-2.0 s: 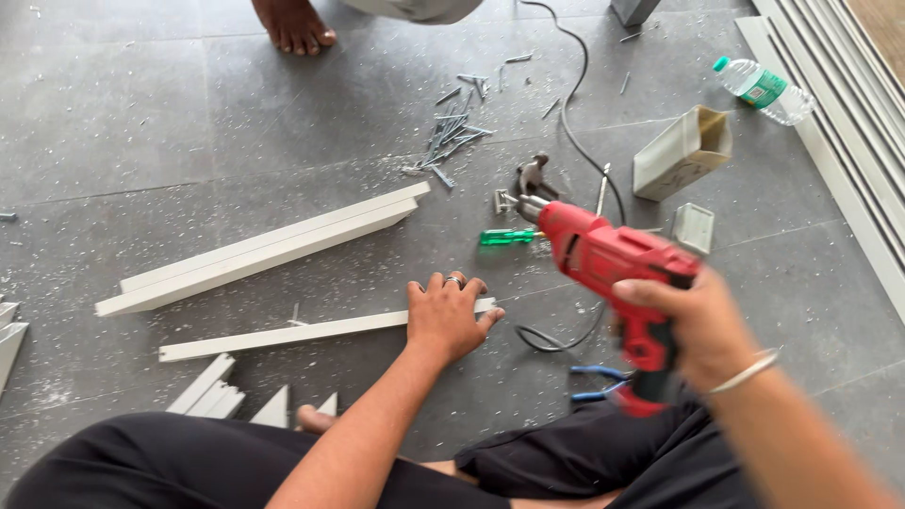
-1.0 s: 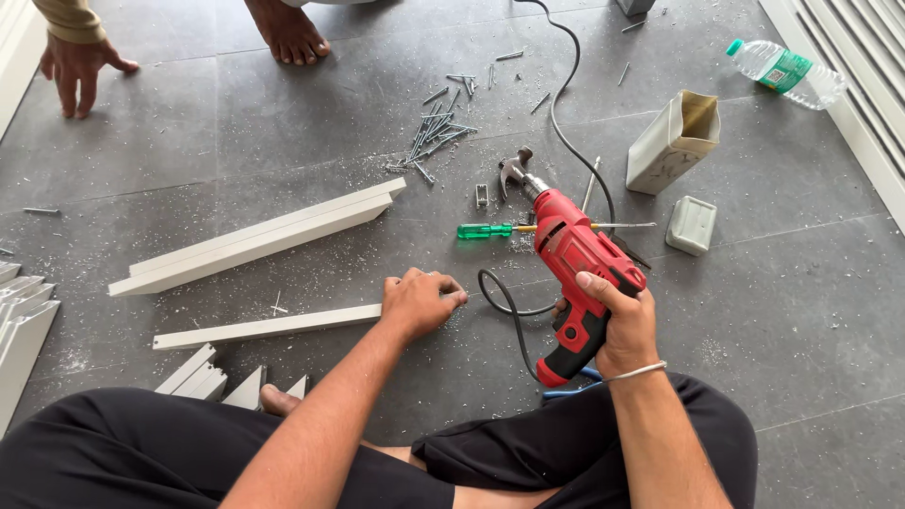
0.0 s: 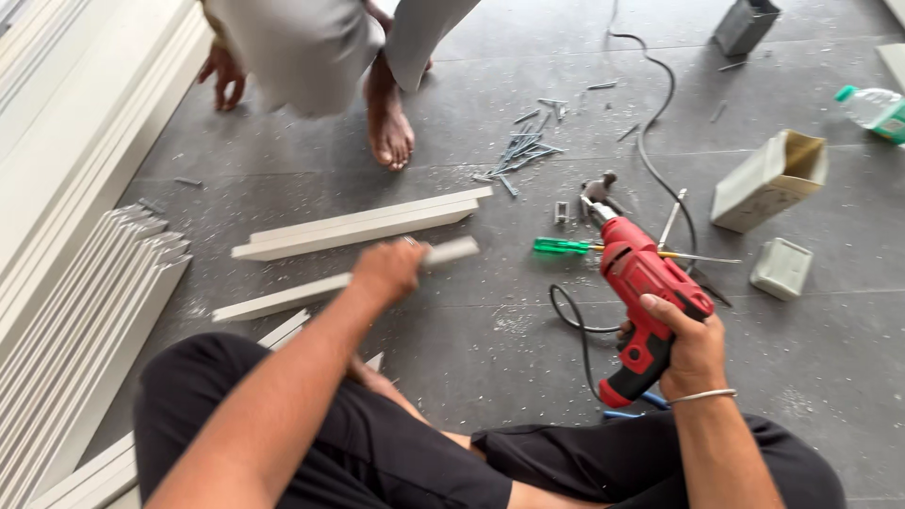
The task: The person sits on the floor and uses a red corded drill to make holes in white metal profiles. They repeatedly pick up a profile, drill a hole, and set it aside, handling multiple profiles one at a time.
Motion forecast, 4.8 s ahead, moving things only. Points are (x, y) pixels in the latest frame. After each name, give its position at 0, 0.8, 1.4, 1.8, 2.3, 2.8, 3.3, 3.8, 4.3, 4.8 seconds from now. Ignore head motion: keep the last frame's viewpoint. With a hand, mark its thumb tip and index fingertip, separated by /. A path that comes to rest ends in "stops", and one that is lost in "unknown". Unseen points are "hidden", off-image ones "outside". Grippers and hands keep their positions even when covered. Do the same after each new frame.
red corded drill: (645, 280) (628, 283) (636, 288) (669, 280) (672, 279) (665, 281) (661, 283) (656, 279) (669, 284) (641, 357)
white metal profile: (356, 233) (357, 229) (355, 232) (387, 303) (424, 290) (424, 290) (424, 290) (417, 300) (396, 299) (373, 297)
left hand: (413, 264)/(430, 250) (316, 255)/(311, 241) (382, 233)/(373, 216) (407, 326)/(407, 301) (524, 351)/(523, 366) (520, 296)/(530, 287) (491, 290)/(480, 266) (445, 317)/(452, 290) (494, 351)/(502, 320) (503, 349)/(512, 328)
right hand: (645, 302)/(653, 272) (632, 305)/(639, 278) (638, 305)/(649, 278) (671, 295)/(669, 281) (672, 293)/(668, 281) (667, 294)/(665, 280) (663, 295)/(662, 281) (658, 295)/(658, 278) (670, 324)/(681, 268) (660, 405)/(641, 328)

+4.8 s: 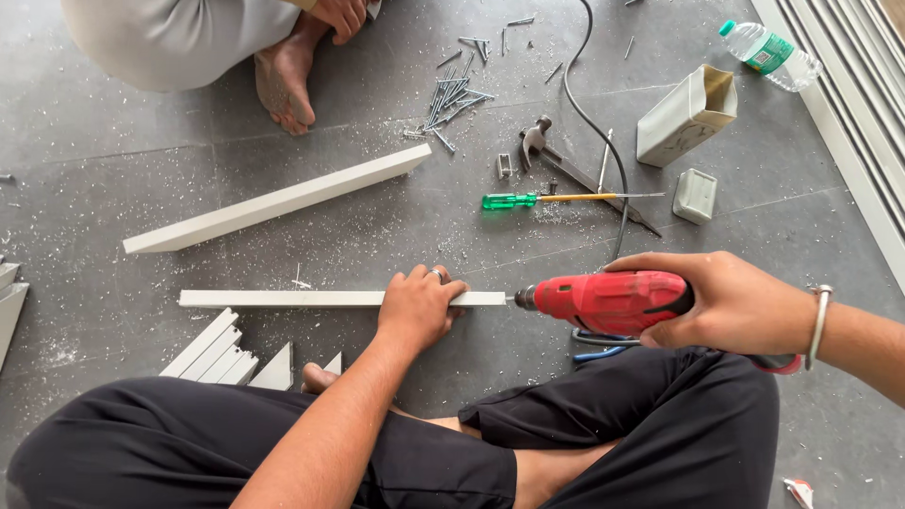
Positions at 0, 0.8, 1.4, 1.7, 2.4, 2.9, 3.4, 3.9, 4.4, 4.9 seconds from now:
red corded drill: (615, 301) (612, 288) (560, 276) (551, 288) (616, 308) (613, 306) (591, 275) (618, 286) (610, 287) (583, 291)
white metal profile: (344, 298) (348, 304) (394, 328) (405, 331) (334, 287) (326, 280) (321, 286) (329, 289) (325, 288) (316, 287)
right hand: (642, 344)/(608, 273) (598, 281)/(600, 282) (517, 267)/(555, 271) (512, 288)/(554, 277) (635, 354)/(608, 285) (632, 352)/(596, 279) (625, 315)/(585, 246) (639, 330)/(613, 258) (630, 332)/(603, 262) (620, 330)/(568, 265)

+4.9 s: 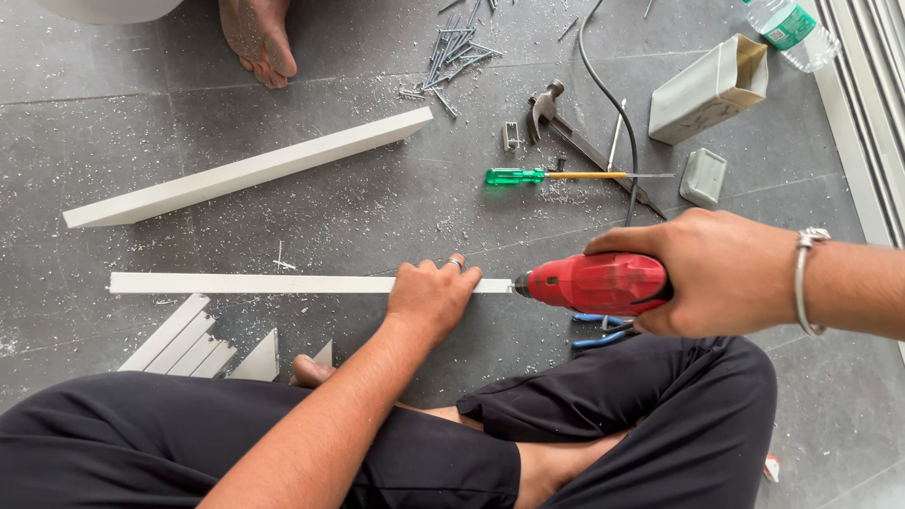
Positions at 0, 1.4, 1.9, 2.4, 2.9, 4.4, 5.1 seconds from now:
red corded drill: (600, 283) (621, 304) (623, 310) stops
right hand: (639, 328)/(583, 253) (658, 352)/(601, 266) (664, 358)/(602, 276) (675, 354)/(596, 283) (672, 359)/(586, 281) (675, 359)/(589, 287) (683, 359)/(586, 290)

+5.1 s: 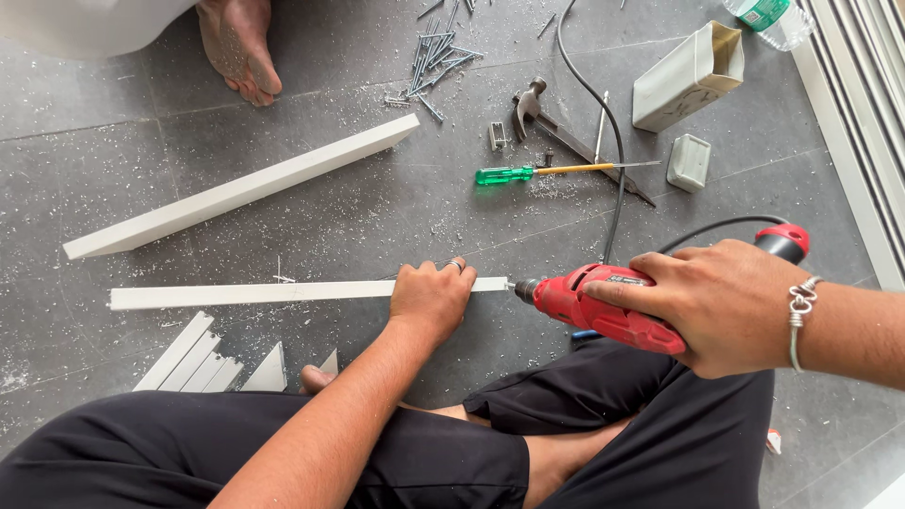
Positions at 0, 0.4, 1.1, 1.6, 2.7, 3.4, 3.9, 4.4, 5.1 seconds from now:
red corded drill: (614, 305) (611, 305) (600, 284) (561, 233) (551, 264) (549, 267) (539, 271) (552, 271) (587, 212)
white metal profile: (310, 291) (310, 290) (319, 283) (322, 269) stops
left hand: (452, 293)/(460, 280) (454, 290)/(461, 278) (452, 299)/(462, 276) (450, 287)/(443, 262) (448, 286)/(447, 261) (449, 287)/(449, 261) (448, 287)/(448, 261) (448, 286)/(452, 259) (363, 281)/(367, 250)
right hand: (678, 342)/(580, 282) (681, 342)/(579, 280) (646, 320)/(576, 255) (540, 254)/(555, 226) (596, 309)/(555, 247) (595, 309)/(552, 253) (588, 314)/(538, 250) (597, 318)/(543, 243) (586, 246)/(586, 190)

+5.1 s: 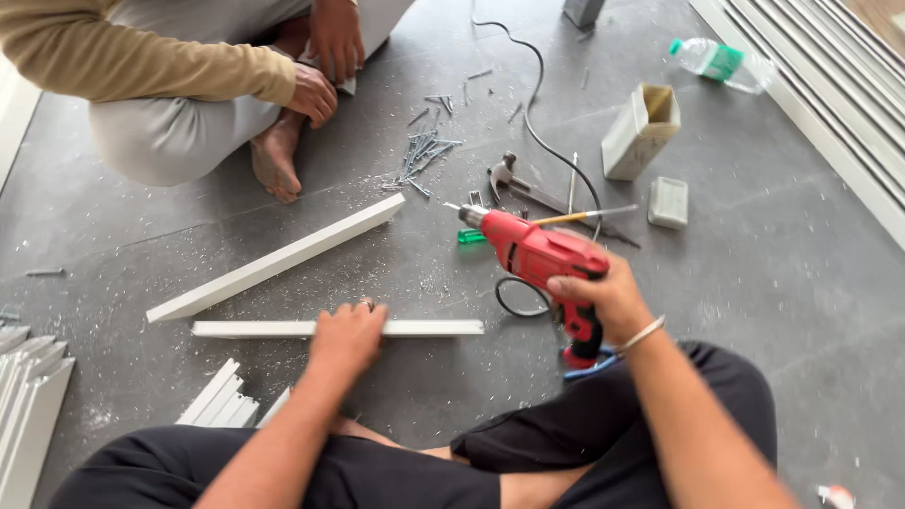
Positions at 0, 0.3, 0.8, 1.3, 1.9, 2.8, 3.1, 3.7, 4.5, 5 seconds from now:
red corded drill: (549, 257) (572, 224) (564, 230) (559, 233) (557, 235) (553, 250) (547, 285) (524, 295) (451, 278) (468, 267)
white metal profile: (338, 328) (207, 247) (325, 339) (328, 336) (323, 343) (312, 337) stops
left hand: (375, 342)/(379, 315) (241, 250)/(218, 248) (313, 328)/(245, 353) (451, 331)/(431, 304) (469, 324)/(455, 331) (420, 330)/(422, 314) (429, 334)/(425, 317) (433, 333)/(429, 318) (424, 330)/(425, 314) (419, 330)/(424, 315)
right hand: (549, 287)/(549, 239) (576, 248)/(581, 208) (567, 249)/(573, 214) (562, 251)/(567, 223) (559, 255)/(563, 224) (563, 289)/(557, 235) (566, 320)/(544, 257) (544, 329)/(525, 265) (385, 251)/(409, 246) (413, 222)/(420, 218)

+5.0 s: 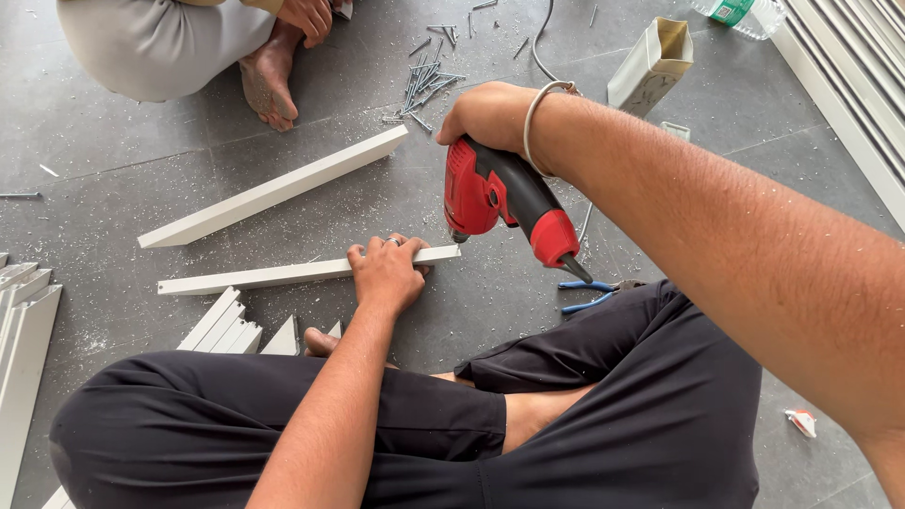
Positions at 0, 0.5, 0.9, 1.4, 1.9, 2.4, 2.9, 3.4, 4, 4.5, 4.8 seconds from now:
red corded drill: (481, 189) (517, 194) (528, 200) (530, 212) (521, 213) (525, 227) (525, 230) (524, 226) (520, 227) (518, 227) (513, 225)
right hand: (428, 138)/(432, 138) (484, 181)/(503, 179) (538, 232)/(531, 197) (554, 244)/(523, 192) (551, 241)/(515, 189) (559, 259)/(514, 206) (565, 259)/(513, 211) (563, 252)/(510, 208) (562, 250)/(503, 209) (564, 242)/(504, 210) (562, 236)/(497, 207)

